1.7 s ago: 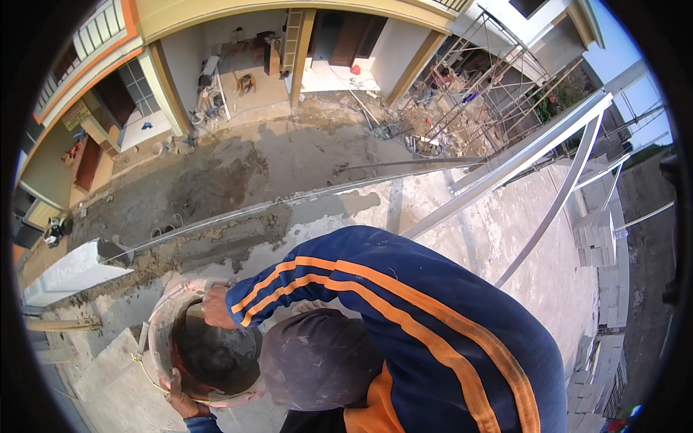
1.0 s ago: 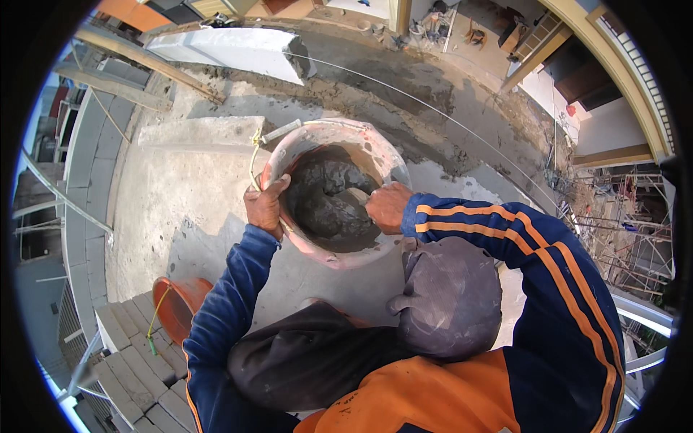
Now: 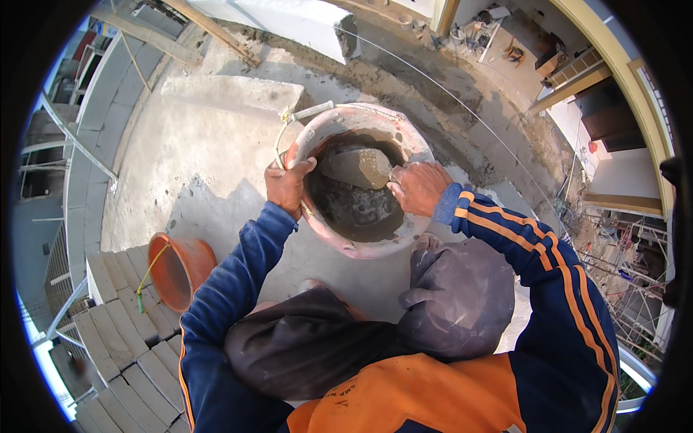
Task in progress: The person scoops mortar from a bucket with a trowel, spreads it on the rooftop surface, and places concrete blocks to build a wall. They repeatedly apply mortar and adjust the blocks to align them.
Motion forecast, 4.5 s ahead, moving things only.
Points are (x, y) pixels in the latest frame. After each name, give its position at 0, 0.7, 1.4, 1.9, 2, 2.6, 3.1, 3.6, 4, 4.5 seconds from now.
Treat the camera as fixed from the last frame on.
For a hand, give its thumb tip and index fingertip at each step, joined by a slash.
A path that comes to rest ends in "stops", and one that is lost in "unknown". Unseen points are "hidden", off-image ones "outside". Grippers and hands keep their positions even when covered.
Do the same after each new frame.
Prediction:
pink mortar-stained bucket: (361, 181) (366, 182) (371, 182) (354, 181) (342, 181) (324, 179) (312, 178) (335, 182) stops
mortar trowel: (363, 169) (369, 170) (378, 209) (372, 198) (393, 194) (497, 227) (517, 207) (531, 218) (526, 230) (511, 223)
left hand: (312, 161)/(309, 148) (321, 162)/(319, 149) (334, 157)/(331, 142) (306, 163)/(305, 147) (294, 167)/(294, 151) (275, 173)/(278, 168) (270, 181)/(265, 175) (455, 348)/(480, 339) (439, 348)/(471, 342) (339, 337)/(365, 326)
right hand: (391, 189)/(402, 184) (399, 195)/(405, 187) (400, 226)/(409, 221) (416, 219)/(418, 215) (437, 221)/(435, 215) (515, 257)/(513, 262) (525, 233)/(530, 223) (524, 254)/(533, 248) (514, 266)/(523, 263) (502, 259)/(511, 255)

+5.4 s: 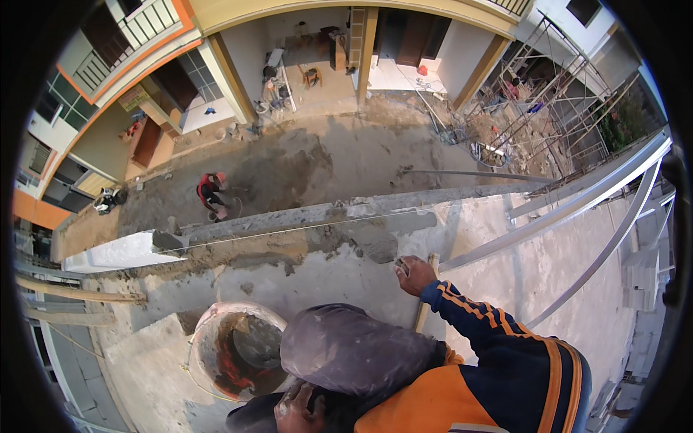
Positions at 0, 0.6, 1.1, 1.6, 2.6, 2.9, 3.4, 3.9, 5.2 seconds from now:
pink mortar-stained bucket: (240, 351) (240, 351) (240, 351) (240, 351) (240, 351) (252, 345) (256, 336) (254, 332) (250, 339)
mortar trowel: (380, 245) (383, 241) (371, 243) (356, 256) (237, 338) (239, 324) (287, 330) (282, 340) (406, 224)
left hand: (320, 404)/(313, 387) (320, 393)/(316, 392) (396, 383)/(411, 367) (421, 353)/(417, 329) (193, 369)/(189, 383) (213, 356)/(223, 358) (207, 334)/(210, 330) (202, 332)/(208, 328) (196, 355)/(208, 357)
right hand: (398, 269)/(403, 260) (400, 259)/(405, 253) (394, 265)/(400, 261) (355, 270)/(358, 256) (257, 330)/(257, 326) (268, 317)/(264, 312) (306, 311)/(305, 307) (305, 331)/(299, 323) (433, 230)/(428, 222)

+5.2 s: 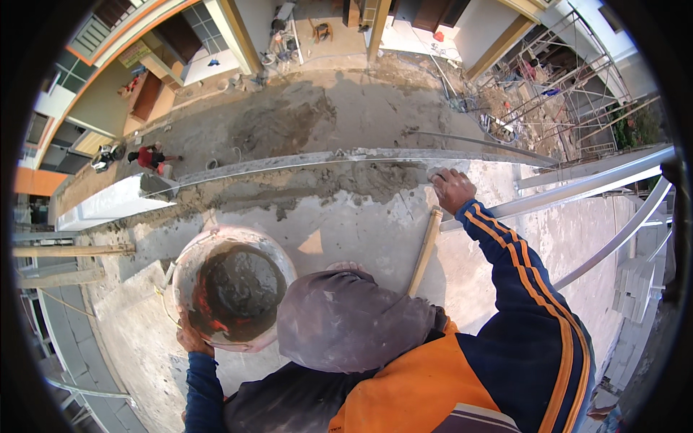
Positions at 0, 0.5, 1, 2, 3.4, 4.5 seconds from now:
mortar trowel: (409, 176) (400, 187) (417, 185) (378, 203) (246, 249) (272, 275)
left hand: (177, 306)/(190, 308) (177, 308)/(191, 310) (178, 308)/(191, 307) (178, 309)/(189, 307) (193, 282)/(204, 283) (188, 282)/(193, 275)
right hand: (438, 187)/(433, 177) (420, 210)/(423, 206) (434, 210)/(441, 204) (409, 231)/(410, 218) (280, 258)/(266, 247) (300, 268)/(294, 262)

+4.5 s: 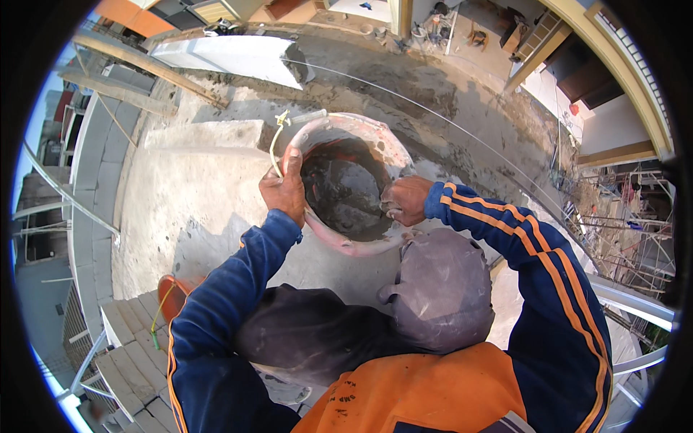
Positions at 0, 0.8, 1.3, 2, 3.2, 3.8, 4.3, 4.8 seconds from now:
pink mortar-stained bucket: (349, 184) (344, 184) (345, 183) (359, 189) (262, 212) (230, 252) stops
mortar trowel: (366, 202) (489, 210) (540, 217) (388, 162) (290, 195) (291, 165) (230, 203) (210, 265)
gray mortar-coated bucket: (287, 390) (287, 390) (287, 390) (287, 390) (287, 390) (287, 390) (277, 365) (254, 360)
left hand: (295, 152)/(299, 152) (272, 160)/(276, 167) (278, 158)/(282, 162) (321, 158)/(321, 159) (215, 215)/(217, 226) (202, 311)/(206, 308) (274, 389)/(278, 391) (263, 392)/(264, 397)
right hand: (397, 213)/(394, 204) (514, 240)/(515, 232) (544, 252)/(545, 244) (411, 198)/(409, 187) (355, 201)/(342, 187) (351, 165)/(341, 146) (284, 195)/(271, 181) (257, 243)/(243, 227)

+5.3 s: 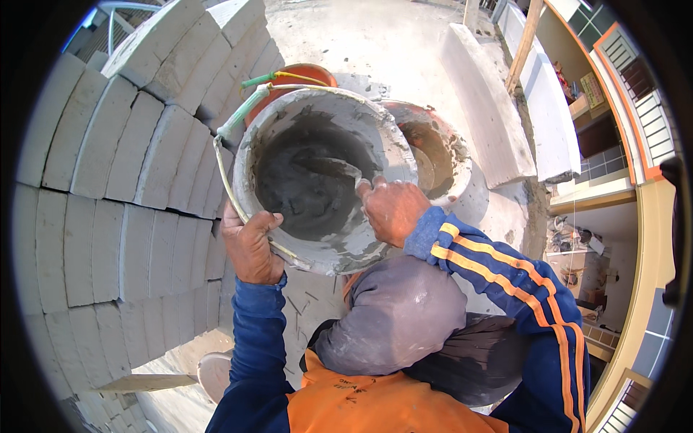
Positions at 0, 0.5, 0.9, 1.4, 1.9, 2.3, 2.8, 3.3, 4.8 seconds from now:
mortar trowel: (334, 169) (345, 208) (343, 210) (343, 210) hidden hidden hidden hidden hidden
gray mortar-coated bucket: (323, 180) (334, 175) (262, 214) (313, 235) (313, 235) (313, 235) hidden hidden hidden
long concrete block: (489, 106) (489, 106) (490, 96) (498, 120) (509, 241) (569, 268) (624, 281) (578, 270) (589, 258)
left hand: (271, 217)/(253, 182) (268, 209)/(241, 177) (220, 254)/(223, 245) (217, 219)/(190, 214) (477, 156)/(513, 160) (533, 145)/(557, 159) (609, 183)/(628, 207) (561, 200)/(578, 219) (566, 179)/(552, 177)
right hand: (370, 211)/(369, 194) (379, 242)/(390, 232) (497, 160)/(529, 140) (505, 197)/(530, 177) (494, 332)/(518, 320) (541, 361)/(569, 336) (566, 380)/(594, 362) (531, 369)/(556, 352) (537, 360)/(558, 350)

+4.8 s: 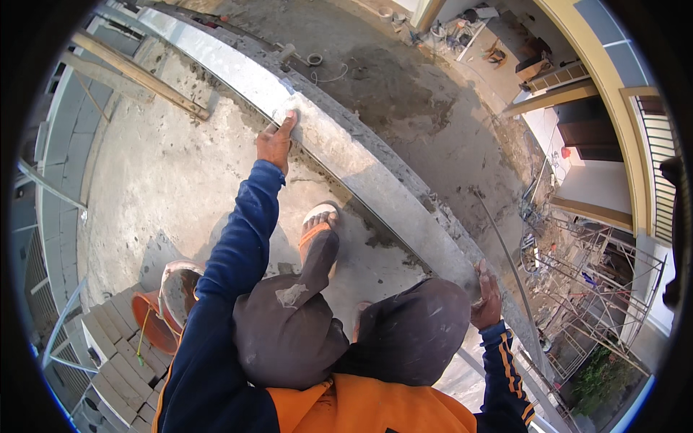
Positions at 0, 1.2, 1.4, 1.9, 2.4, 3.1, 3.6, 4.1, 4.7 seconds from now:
long concrete block: (387, 195) (434, 237) (436, 218) (367, 202) stops
wooden-handled hammer: hidden (415, 339) (432, 336) (434, 312) (432, 222) (368, 178) (361, 175) (421, 250) (434, 265)
left hand: (293, 115)/(292, 119) (271, 105)/(273, 105) (273, 112)/(279, 113) (302, 116)/(285, 98) (305, 119)/(289, 95) (303, 123)/(289, 99) (302, 123)/(289, 98) (301, 124)/(290, 101) (336, 153)/(284, 98)
right hand: (457, 298)/(483, 263) (396, 352)/(398, 346) (404, 342)/(404, 339) (426, 361)/(436, 355) (430, 265)/(439, 250) (372, 210)/(388, 205) (369, 211)/(387, 210) (418, 272)/(431, 262) (426, 286)/(439, 278)

